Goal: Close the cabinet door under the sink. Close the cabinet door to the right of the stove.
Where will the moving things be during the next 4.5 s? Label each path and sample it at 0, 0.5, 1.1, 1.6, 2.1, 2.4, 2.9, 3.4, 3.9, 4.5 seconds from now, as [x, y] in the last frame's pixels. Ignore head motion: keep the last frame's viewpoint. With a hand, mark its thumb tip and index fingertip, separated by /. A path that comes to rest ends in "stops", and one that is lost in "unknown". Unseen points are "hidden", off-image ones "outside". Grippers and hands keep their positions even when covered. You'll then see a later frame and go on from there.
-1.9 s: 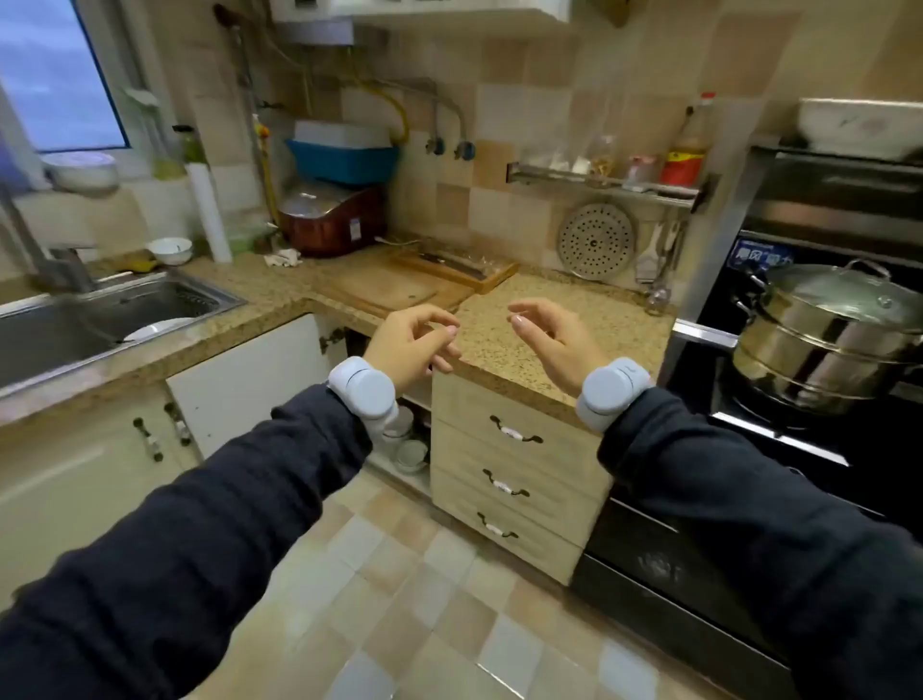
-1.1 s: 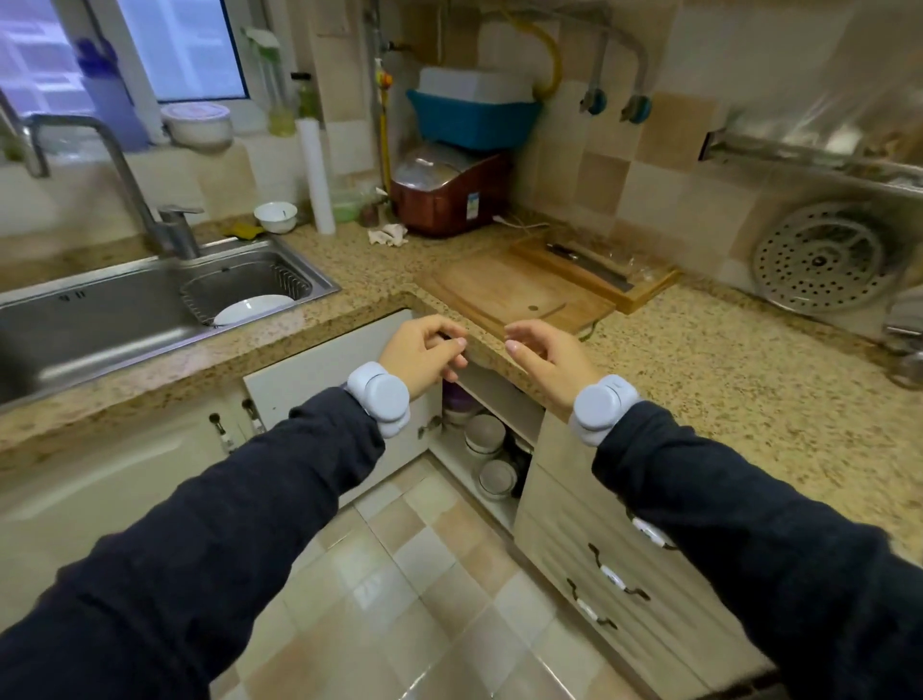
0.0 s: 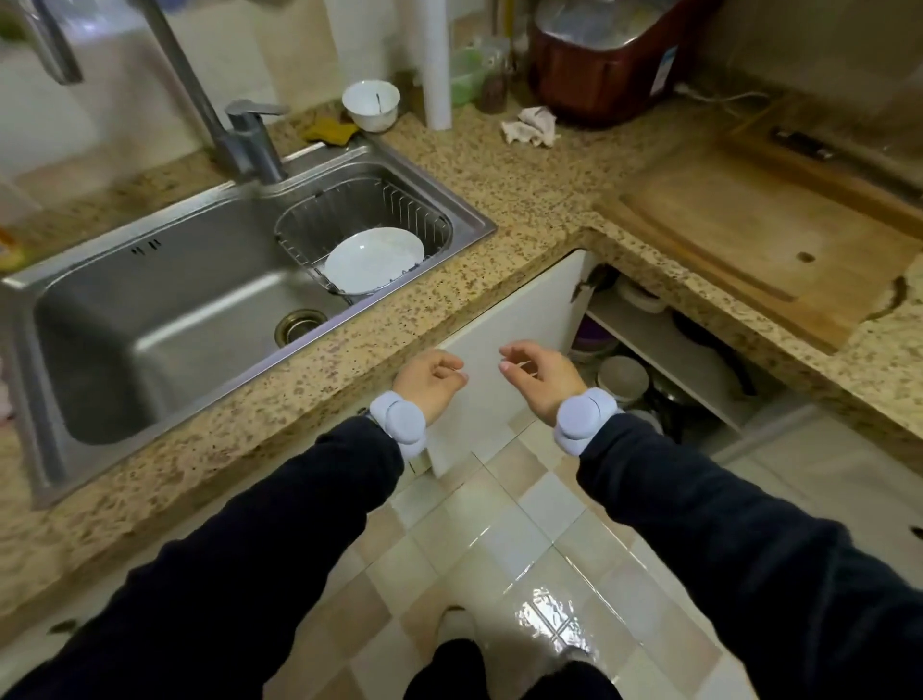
cream wide base cabinet door: [493, 346] [494, 345] [517, 357] [587, 370] [645, 362] [660, 360] [640, 353] [587, 364] stops
left hand: [463, 375]/[464, 367] [427, 400]/[406, 387] [438, 405]/[444, 407] [612, 435]/[614, 449] [760, 405]/[768, 417] [770, 402]/[787, 402] [781, 411]/[765, 401] [782, 443]/[784, 447] outside outside
right hand: [498, 364]/[499, 353] [448, 380]/[451, 375] [470, 394]/[482, 386] [603, 447]/[608, 448] [750, 438]/[785, 457] [782, 435]/[772, 446] [787, 432]/[794, 426] [805, 477]/[811, 473] outside outside

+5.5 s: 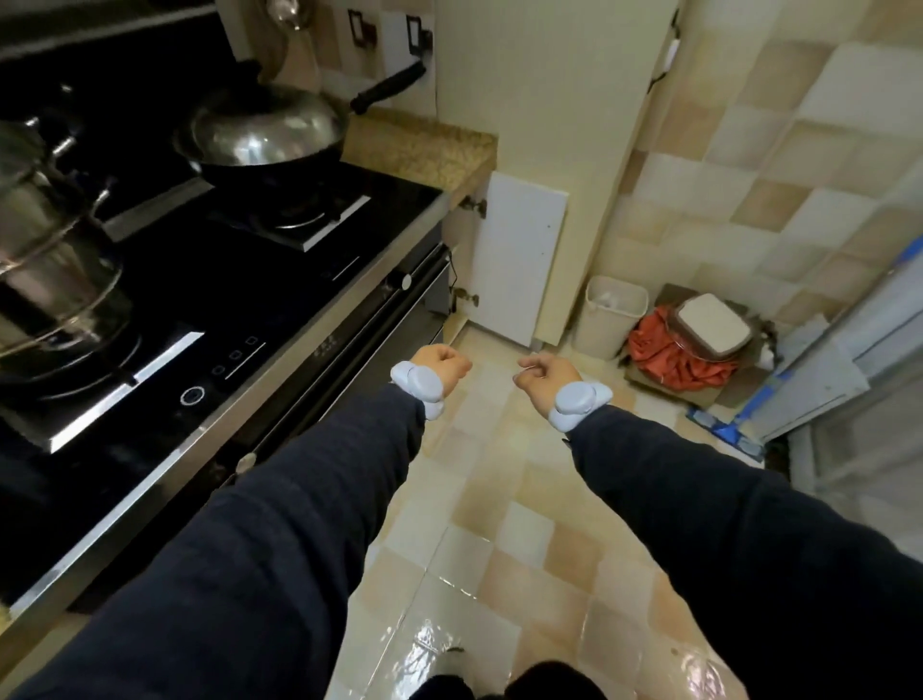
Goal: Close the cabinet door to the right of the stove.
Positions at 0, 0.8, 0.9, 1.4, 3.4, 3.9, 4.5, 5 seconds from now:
narrow cream cabinet door: [515, 260] [515, 260] [515, 260] [515, 260] hidden [483, 194] stops
left hand: [463, 364]/[468, 368] [560, 240]/[559, 245] [563, 232]/[565, 236] [544, 194]/[547, 195] unknown
right hand: [518, 377]/[520, 366] [594, 243]/[587, 242] [592, 235]/[586, 235] [572, 195]/[565, 197] unknown

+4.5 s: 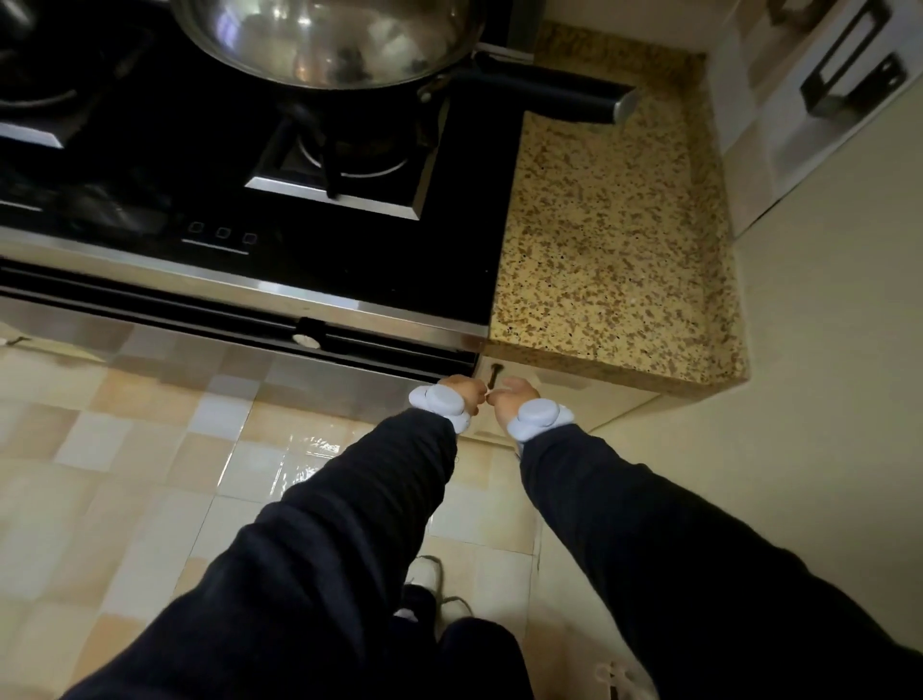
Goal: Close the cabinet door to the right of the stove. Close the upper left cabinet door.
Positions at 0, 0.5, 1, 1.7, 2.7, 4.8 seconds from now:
left hand: [481, 386]/[479, 391] [303, 435]/[310, 437] outside outside unknown
right hand: [492, 396]/[506, 383] [335, 437]/[334, 419] outside outside unknown

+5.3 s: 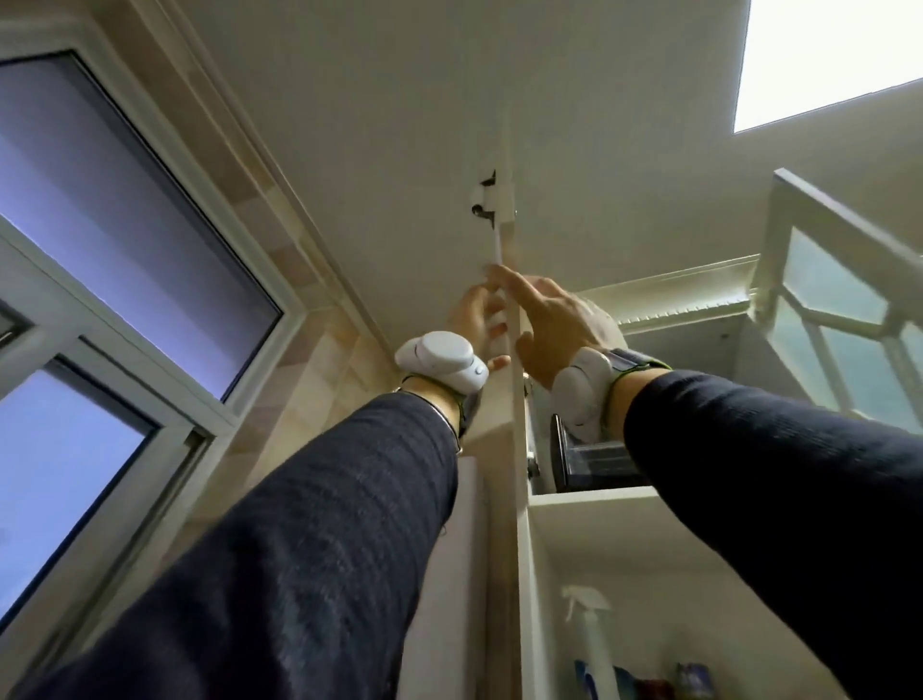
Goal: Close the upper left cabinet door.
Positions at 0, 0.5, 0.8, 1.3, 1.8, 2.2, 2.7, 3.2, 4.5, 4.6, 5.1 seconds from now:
short cream raised-panel cabinet door: [506, 260] [612, 266] [638, 314] [640, 368] [629, 382] [624, 389] [627, 392] [614, 392] stops
cabinet door with diamond frosted glass: [844, 310] [844, 310] [844, 310] [844, 310] [844, 310] [844, 310] [844, 310] [844, 310] outside outside outside
left hand: [499, 289]/[510, 285] [628, 330]/[611, 315] [716, 353]/[709, 371] [774, 416]/[763, 434] [780, 448]/[757, 455] [769, 478]/[754, 486] [762, 489]/[744, 494] [802, 526]/[778, 533] outside outside outside
right hand: [521, 337]/[487, 259] [693, 345]/[674, 264] [800, 402]/[778, 320] [846, 430]/[834, 396] [834, 486]/[804, 436] [827, 509]/[799, 455] [834, 545]/[802, 472] [848, 566]/[827, 515] outside outside outside

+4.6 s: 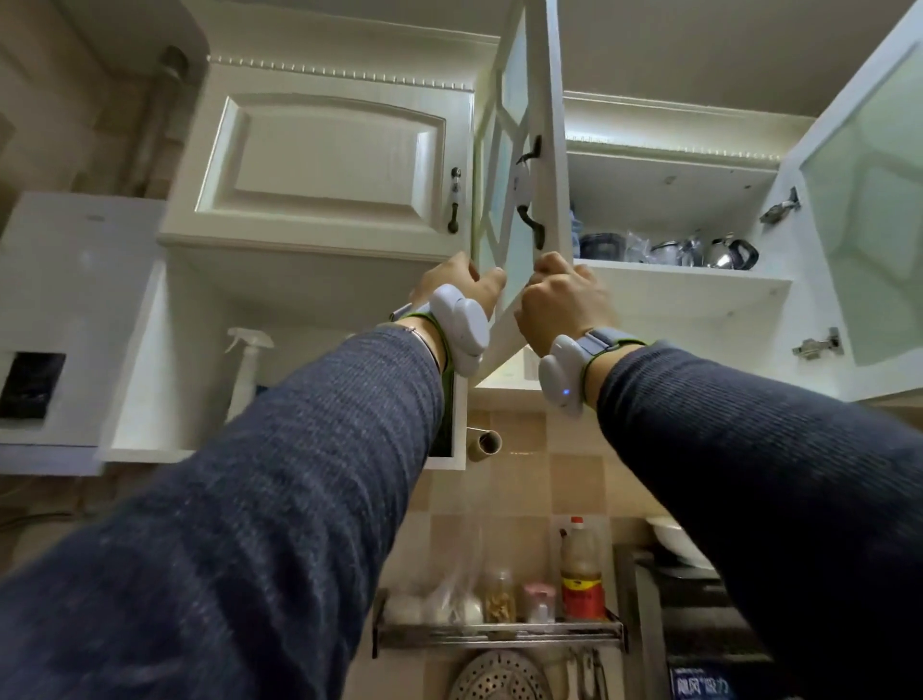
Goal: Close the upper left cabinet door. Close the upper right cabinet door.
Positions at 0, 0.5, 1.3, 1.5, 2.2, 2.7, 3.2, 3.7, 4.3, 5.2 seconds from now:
cabinet door with diamond frosted glass: [518, 180] [559, 192] [589, 245] [585, 246] [559, 264] [551, 266] [548, 258] stops
cabinet door with diamond frosted glass: [862, 224] [862, 224] [862, 224] [862, 224] [862, 224] [862, 224] [862, 224] [862, 224] [862, 224] [874, 194]
left hand: [496, 266]/[480, 283] [575, 291]/[555, 302] [682, 349]/[658, 350] [675, 362]/[648, 353] [658, 407]/[647, 371] [651, 411]/[639, 376] [693, 402]/[672, 373] [844, 389]/[806, 358] outside/[906, 350] outside
right hand: [522, 302]/[526, 296] [604, 311]/[600, 301] [677, 372]/[661, 347] [669, 385]/[658, 358] [653, 404]/[643, 364] [647, 410]/[641, 370] [704, 400]/[701, 373] [850, 386]/[841, 360] outside outside

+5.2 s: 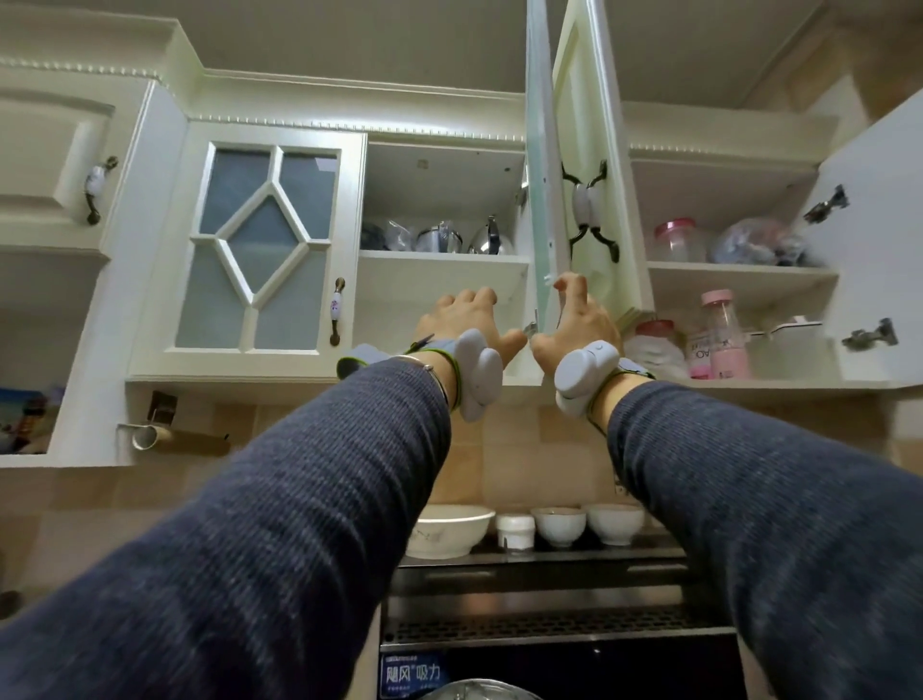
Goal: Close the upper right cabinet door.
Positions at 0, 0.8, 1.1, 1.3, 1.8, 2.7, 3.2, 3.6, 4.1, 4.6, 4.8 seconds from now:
cabinet door with diamond frosted glass: [542, 173] [478, 214] [465, 232] [462, 237] [459, 248] [458, 261] stops
left hand: [515, 328]/[491, 293] [447, 323]/[410, 296] [396, 352]/[366, 318] [379, 361]/[349, 330] [360, 395]/[357, 362] [362, 413]/[358, 371] [363, 411]/[360, 376] [395, 391]/[390, 360] [471, 377]/[457, 340] [563, 375]/[539, 339] [590, 365]/[565, 327]
right hand: [542, 336]/[558, 287] [436, 362]/[427, 309] [391, 372]/[377, 322] [375, 379]/[367, 335] [361, 394]/[357, 355] [364, 409]/[360, 370] [372, 409]/[375, 374] [403, 389]/[408, 360] [482, 377]/[482, 354] [598, 372]/[601, 371] [627, 339]/[646, 343]

